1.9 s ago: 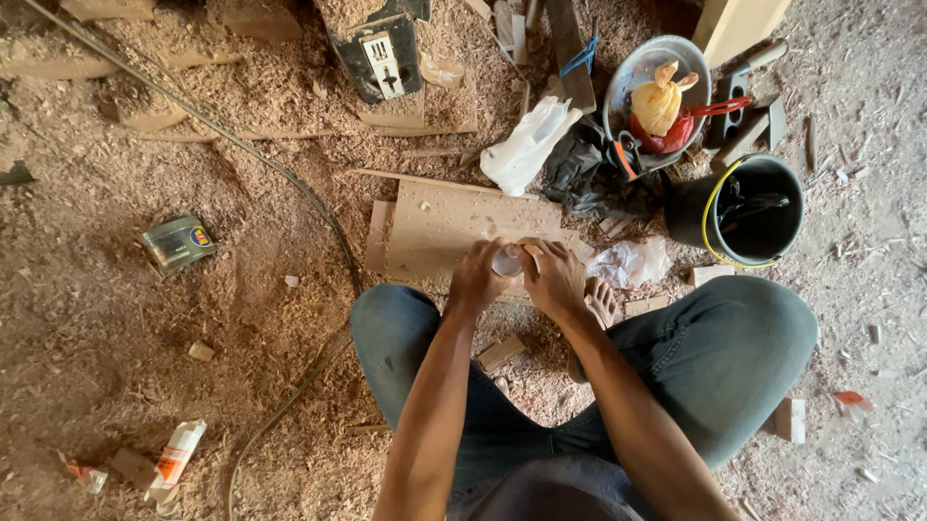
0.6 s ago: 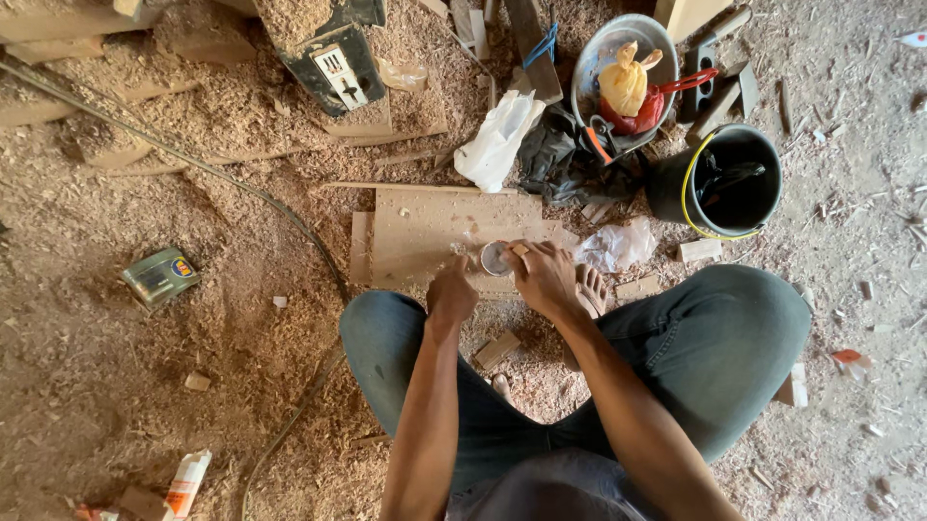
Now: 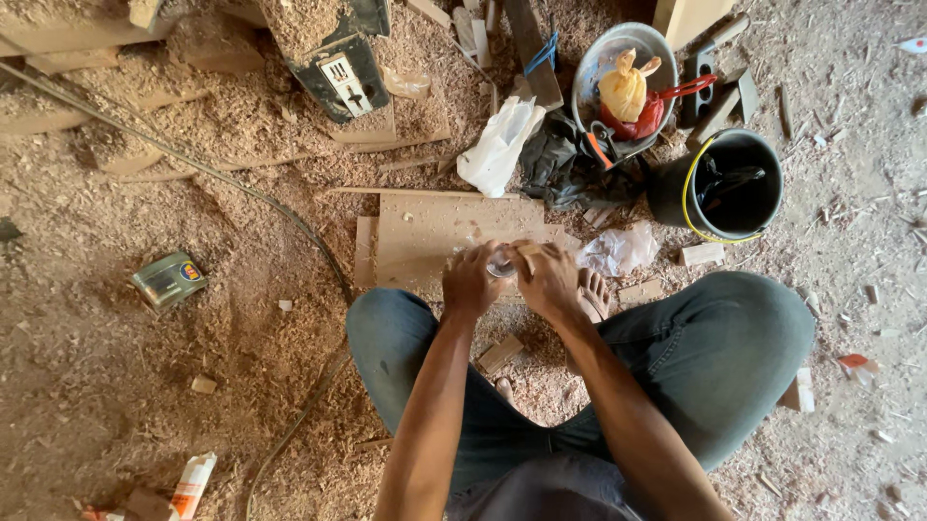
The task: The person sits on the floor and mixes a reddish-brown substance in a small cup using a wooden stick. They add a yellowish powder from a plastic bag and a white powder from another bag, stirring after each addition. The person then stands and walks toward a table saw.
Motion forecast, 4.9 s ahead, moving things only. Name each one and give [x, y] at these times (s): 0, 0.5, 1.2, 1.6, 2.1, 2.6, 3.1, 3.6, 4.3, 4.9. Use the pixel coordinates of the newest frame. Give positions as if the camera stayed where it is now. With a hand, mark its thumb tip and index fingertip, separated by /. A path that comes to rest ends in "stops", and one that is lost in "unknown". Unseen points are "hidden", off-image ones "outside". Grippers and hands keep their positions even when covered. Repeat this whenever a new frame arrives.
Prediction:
small mixing cup: [501, 263] [497, 264] [498, 261] [499, 262] [501, 262] [498, 264] [497, 264] [500, 262] [491, 248] [491, 265]
wooden stirring stick: [521, 253] [519, 254] [521, 251] [521, 257] [521, 252] [520, 251] [518, 252] [528, 246] [558, 239] [503, 232]
left hand: [503, 283]/[490, 241] [501, 283]/[489, 243] [502, 281]/[490, 243] [501, 283]/[489, 244] [502, 280]/[490, 242] [506, 281]/[489, 242] [504, 280]/[488, 246] [505, 284]/[483, 245] [507, 249]/[484, 228] [509, 271]/[473, 245]
right hand: [515, 255]/[514, 255] [516, 259]/[514, 258] [507, 260]/[505, 258] [515, 258]/[509, 261] [509, 252]/[510, 252] [514, 253]/[511, 251] [512, 254]/[510, 255] [507, 247]/[511, 245] [550, 238]/[539, 241] [537, 197]/[557, 180]

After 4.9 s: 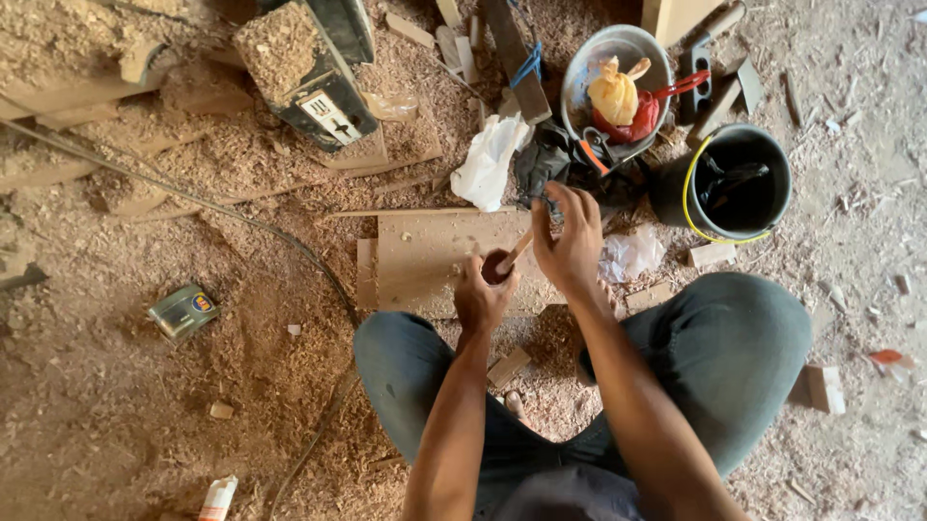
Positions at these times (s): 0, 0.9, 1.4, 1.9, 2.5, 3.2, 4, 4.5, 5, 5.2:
wooden stirring stick: [519, 249] [519, 249] [519, 249] [519, 249] [519, 249] [519, 249] [519, 249] [519, 249] [521, 229] [520, 234]
white plastic bag of powder: [490, 162] [495, 151] [538, 269] [553, 299] [552, 289] [552, 288] [581, 268] [481, 134] [465, 167] [465, 167]
left hand: [516, 274]/[477, 251] [459, 252]/[462, 251] [494, 299]/[549, 271] [521, 313]/[568, 302] [527, 302]/[574, 286] [523, 293]/[574, 275] [582, 331]/[586, 293] [508, 300]/[483, 276] [494, 292]/[484, 243] [495, 282]/[486, 243]
right hand: [532, 201]/[551, 182] [521, 138]/[538, 143] [481, 187]/[501, 197] [485, 229]/[503, 228] [489, 235]/[507, 234] [493, 235]/[503, 229] [583, 218]/[582, 223] [500, 106]/[501, 112] [505, 244]/[519, 238] [509, 237]/[515, 246]

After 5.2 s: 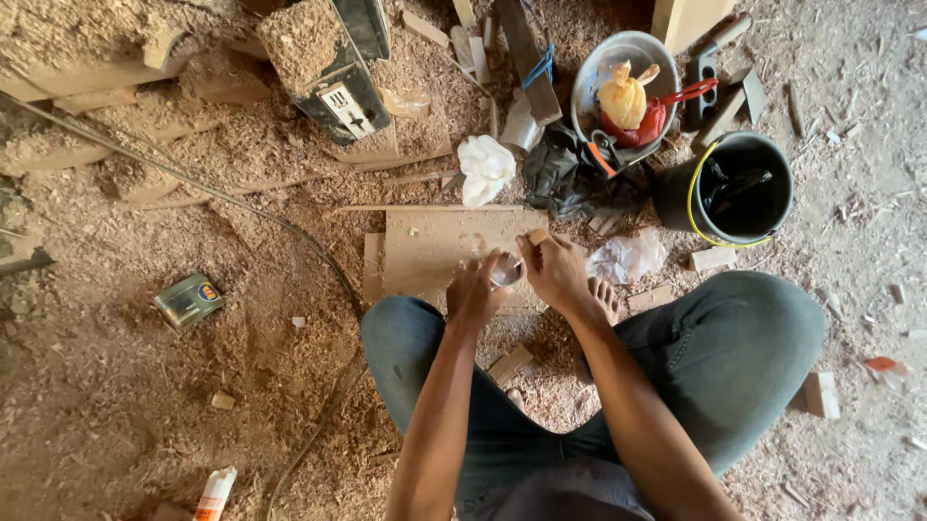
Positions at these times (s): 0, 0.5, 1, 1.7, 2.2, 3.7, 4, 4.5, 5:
wooden stirring stick: [532, 243] [521, 268] [531, 264] [527, 264] [542, 257] [521, 272] stops
right hand: [521, 245]/[526, 254] [520, 264]/[514, 264] [522, 262]/[519, 263] [522, 265]/[517, 266] [526, 260]/[522, 262] [518, 271]/[515, 271] stops

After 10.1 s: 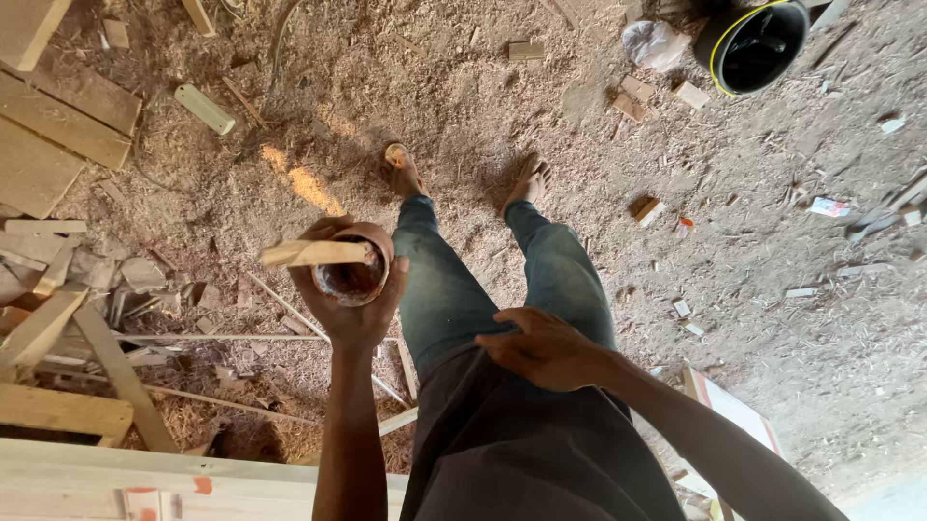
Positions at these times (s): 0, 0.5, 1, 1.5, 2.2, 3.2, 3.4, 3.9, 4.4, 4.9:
small mixing cup: [350, 266] [356, 274] [375, 283] [384, 279] [389, 257] [251, 144] [182, 68] outside outside outside
wooden stirring stick: [316, 253] [337, 252] [370, 249] [378, 244] [358, 212] [196, 80] outside outside outside outside
left hand: [402, 262]/[312, 229] [407, 268]/[329, 243] [423, 283]/[354, 247] [437, 280]/[361, 239] [443, 272]/[363, 223] [311, 149]/[219, 101] [250, 75]/[153, 15] outside outside outside
right hand: [498, 358]/[482, 344] [505, 347]/[488, 334] [499, 333]/[490, 315] [503, 315]/[507, 283] [661, 240]/[650, 241] [781, 8]/[756, 16] outside outside unknown

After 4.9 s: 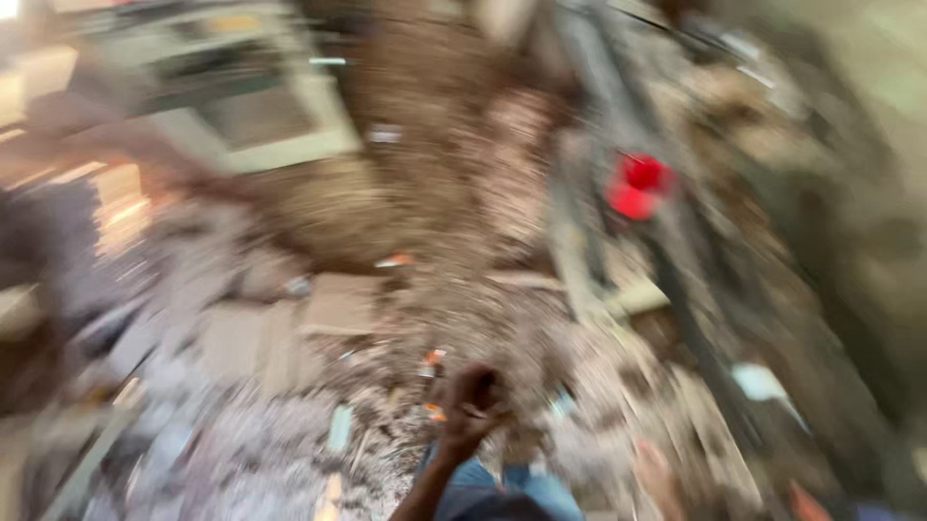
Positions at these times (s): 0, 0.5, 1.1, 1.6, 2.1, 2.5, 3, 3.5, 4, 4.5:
small mixing cup: [479, 389] [482, 371] [558, 512] outside outside outside outside outside outside outside
wooden stirring stick: [508, 379] [501, 356] [597, 509] outside outside hidden outside outside outside outside
left hand: [515, 413]/[492, 368] [490, 399]/[499, 356] outside/[586, 514] outside outside outside outside outside outside outside
right hand: [609, 427]/[612, 422] outside outside outside outside outside outside outside outside outside

